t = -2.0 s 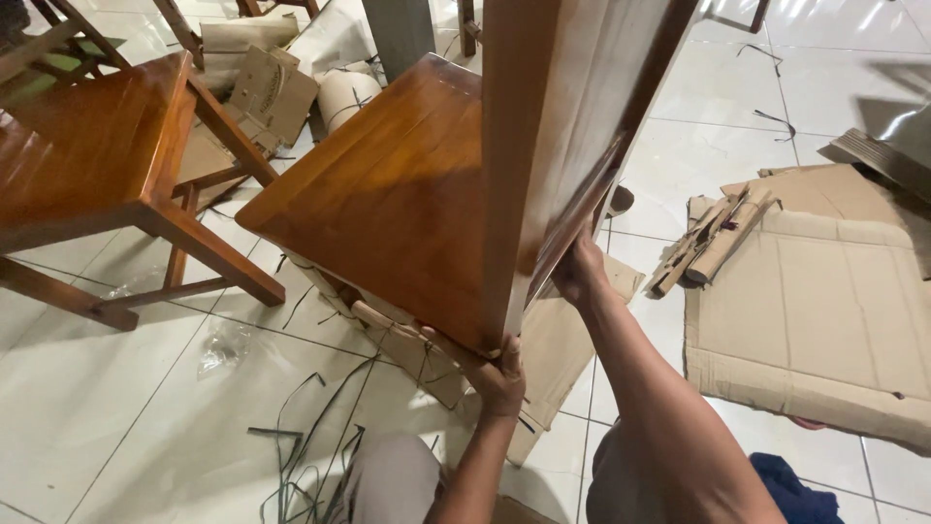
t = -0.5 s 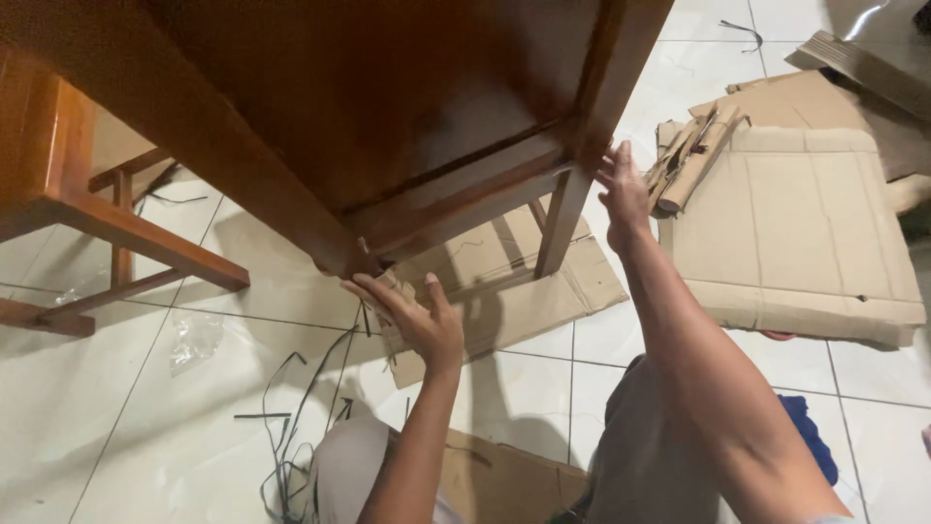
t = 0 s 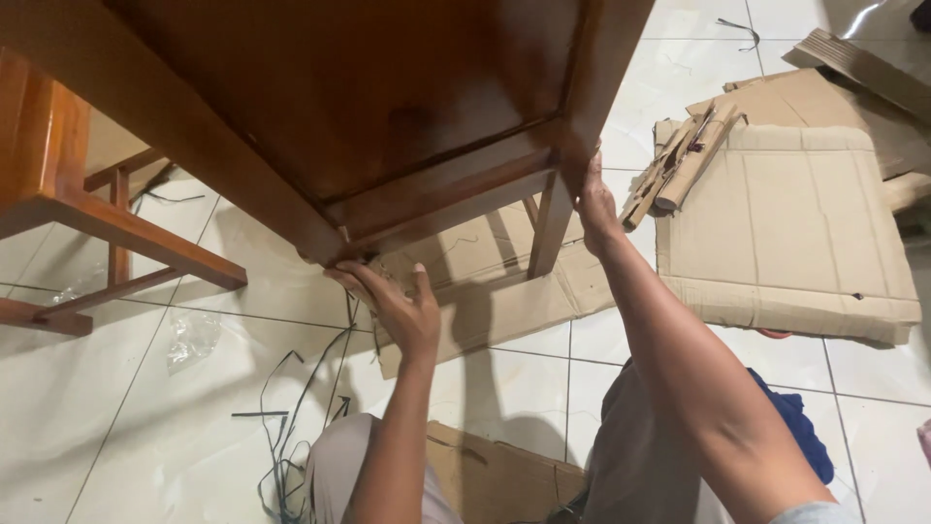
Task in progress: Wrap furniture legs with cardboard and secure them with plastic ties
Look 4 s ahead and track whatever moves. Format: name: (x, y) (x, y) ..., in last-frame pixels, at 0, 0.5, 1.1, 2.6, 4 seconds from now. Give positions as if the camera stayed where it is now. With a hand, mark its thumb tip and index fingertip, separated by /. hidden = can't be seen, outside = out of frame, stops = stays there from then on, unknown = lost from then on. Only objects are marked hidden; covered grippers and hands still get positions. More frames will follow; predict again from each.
wooden chair: (386, 131) (341, 118) (366, 140) (352, 152) (352, 152)
left hand: (418, 267)/(342, 259) (327, 253)/(256, 235) (460, 269)/(419, 258) (597, 310)/(595, 288) (669, 296)/(664, 283)
right hand: (597, 146)/(581, 168) (515, 224)/(500, 237) (508, 259)/(492, 261) (620, 295)/(615, 287) (733, 324)/(730, 336)

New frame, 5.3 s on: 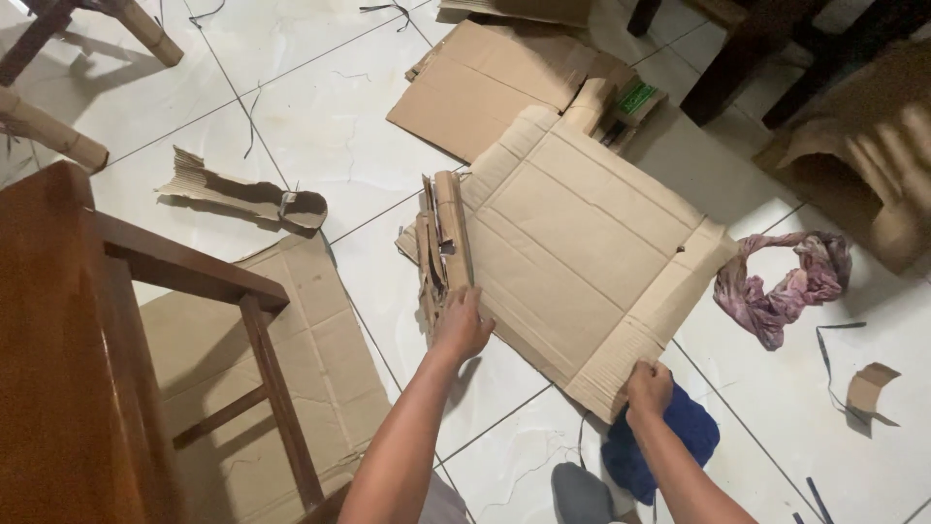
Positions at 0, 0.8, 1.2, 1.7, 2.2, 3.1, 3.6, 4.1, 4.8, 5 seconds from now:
large creased beige cardboard sheet: (582, 255) (564, 239) (570, 261) stops
bundle of torn cardboard strips: (444, 250) (426, 233) (416, 221) stops
ribbed corrugated cardboard strip: (516, 9) (516, 9) (516, 9) (516, 9) (516, 9) (507, 98) (482, 233) stops
curled brown cardboard sleeve: (586, 108) (586, 108) (586, 108) (586, 108) (586, 108) (586, 108) (586, 108) (612, 84) (513, 217) (504, 220)
left hand: (492, 321)/(479, 289) (489, 290)/(460, 258) (494, 239)/(455, 226) (492, 242)/(455, 230) (494, 270)/(454, 250) (489, 284)/(451, 255) unknown
right hand: (641, 361)/(647, 360) (585, 261)/(609, 239) (587, 285)/(611, 262) (589, 294)/(612, 264) (593, 124)/(598, 110) (538, 157)/(544, 149) (593, 177)/(613, 173) (611, 97)/(638, 95) (552, 253)/(563, 235) (529, 257)/(544, 233)

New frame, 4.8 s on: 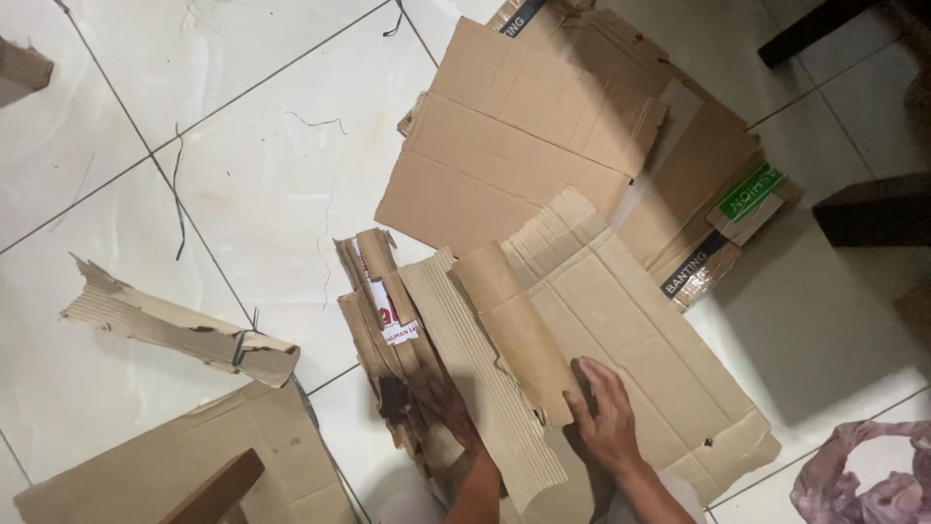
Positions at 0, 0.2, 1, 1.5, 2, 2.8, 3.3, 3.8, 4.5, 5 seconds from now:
curled brown cardboard sleeve: (516, 332) (504, 332) (500, 311) (511, 311) (527, 337) (553, 384) outside outside outside outside
left hand: (459, 396)/(441, 377) (463, 386)/(447, 364) (463, 364)/(446, 335) (486, 353)/(453, 329) (509, 406)/(505, 363) (460, 477)/(448, 445) outside outside outside outside
right hand: (568, 395)/(580, 363) (537, 391)/(555, 351) (529, 368)/(549, 329) (536, 367)/(556, 330) (549, 373)/(570, 350) (560, 402)/(583, 368) (527, 522)/(533, 461) outside outside outside

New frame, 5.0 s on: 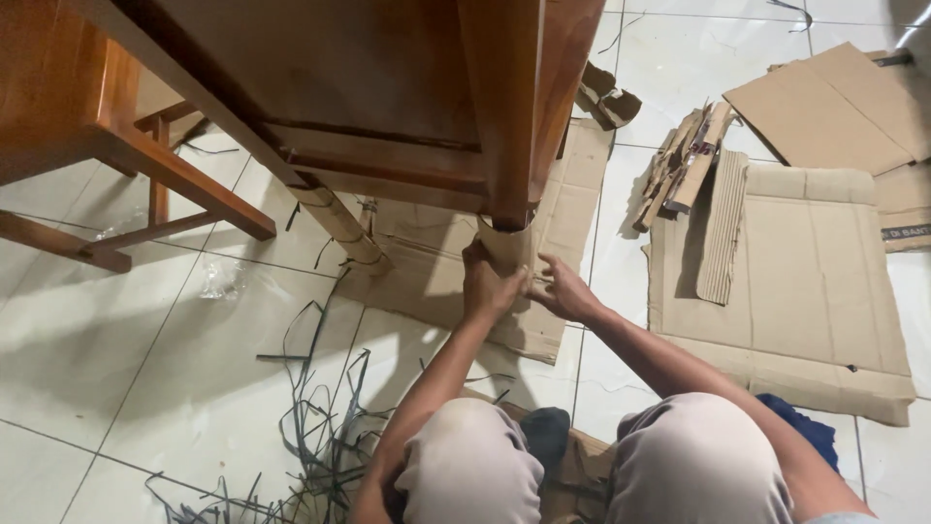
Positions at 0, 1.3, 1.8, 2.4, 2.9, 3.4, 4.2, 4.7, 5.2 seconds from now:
curled brown cardboard sleeve: (508, 255) (502, 248) (503, 242) (503, 241) (505, 238) (499, 248) (502, 269) (518, 262) (521, 280)
left hand: (528, 268)/(481, 236) (531, 251)/(506, 219) (542, 239)/(504, 203) (542, 242)/(516, 209) (540, 245)/(513, 213) (531, 246)/(496, 211) (520, 269)/(506, 235) (501, 278)/(491, 239) (512, 274)/(502, 265)
right hand: (520, 294)/(537, 255) (519, 266)/(532, 258) (509, 264)/(506, 244) (500, 268)/(495, 261) (506, 253)/(497, 257) (498, 268)/(494, 268) (545, 277)/(546, 251) (516, 283)/(525, 255) (529, 274)/(538, 267)

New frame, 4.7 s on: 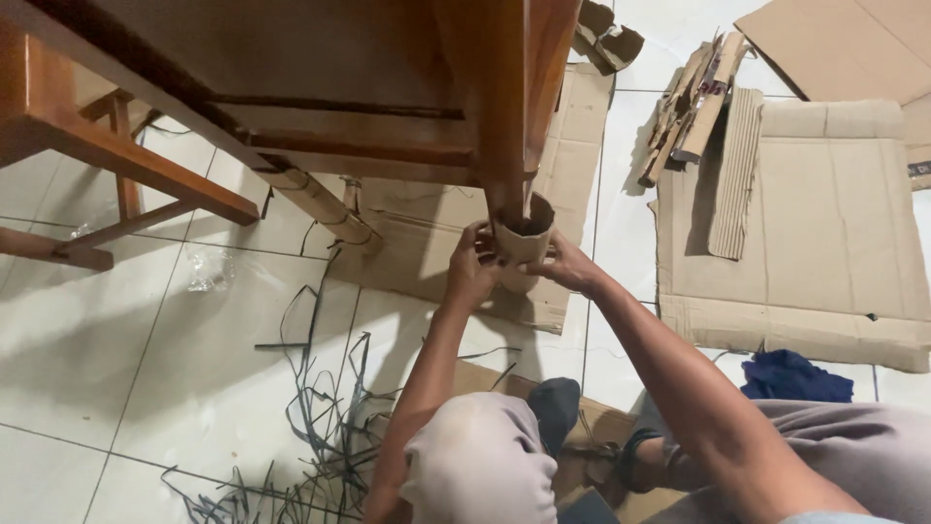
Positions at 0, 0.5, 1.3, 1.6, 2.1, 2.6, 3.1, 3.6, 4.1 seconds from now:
curled brown cardboard sleeve: (522, 245) (527, 262) (544, 221) (536, 229) (502, 233) (502, 234) (502, 227) (503, 232) (493, 225)
left hand: (505, 264)/(490, 222) (516, 256)/(505, 247) (514, 248)/(517, 223) (501, 246)/(495, 223) (521, 253)/(473, 220) (536, 230)/(491, 201) (535, 215)/(491, 189) (535, 215)/(479, 188) (526, 214)/(478, 195)
right hand: (522, 268)/(529, 235) (535, 258)/(544, 246) (530, 259)/(550, 228) (523, 250)/(555, 229) (509, 271)/(526, 220) (520, 262)/(522, 230) (528, 257)/(531, 227) (509, 277)/(523, 256) (508, 262)/(512, 237)

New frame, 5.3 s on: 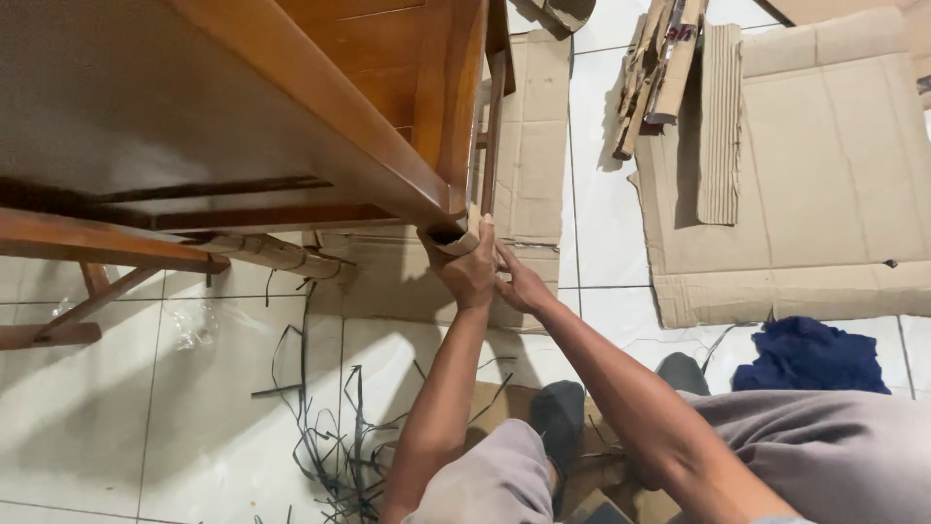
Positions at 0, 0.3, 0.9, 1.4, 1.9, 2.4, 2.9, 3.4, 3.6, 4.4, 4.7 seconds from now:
wooden chair: (298, 124) (298, 124) (298, 124) (298, 124) (298, 124) (316, 142) (321, 141) (327, 130) stops
curled brown cardboard sleeve: (460, 239) (467, 236) (468, 242) (468, 239) (472, 239) (462, 255) (454, 285) (445, 286) (443, 279) (428, 282) (417, 304)
flat rectangular cardboard mat: (444, 237) (444, 237) (444, 237) (444, 237) (444, 237) (457, 250) (458, 266) stops
left hand: (493, 214)/(444, 211) (502, 216)/(457, 206) (501, 231)/(463, 212) (502, 226)/(478, 214) (515, 229)/(479, 207) (501, 249)/(466, 230) (489, 286)/(467, 265) (477, 280)/(453, 243) (473, 274)/(455, 242) (379, 276)/(406, 259) (427, 296)/(407, 261)
right hand: (491, 275)/(494, 238) (489, 277)/(494, 239) (475, 265)/(482, 230) (484, 260)/(486, 251) (558, 334)/(555, 319) (561, 335)/(562, 324) (501, 281)/(501, 268) (444, 287)/(447, 259) (442, 278)/(442, 253) (398, 306)/(408, 275) (396, 325)/(408, 291)

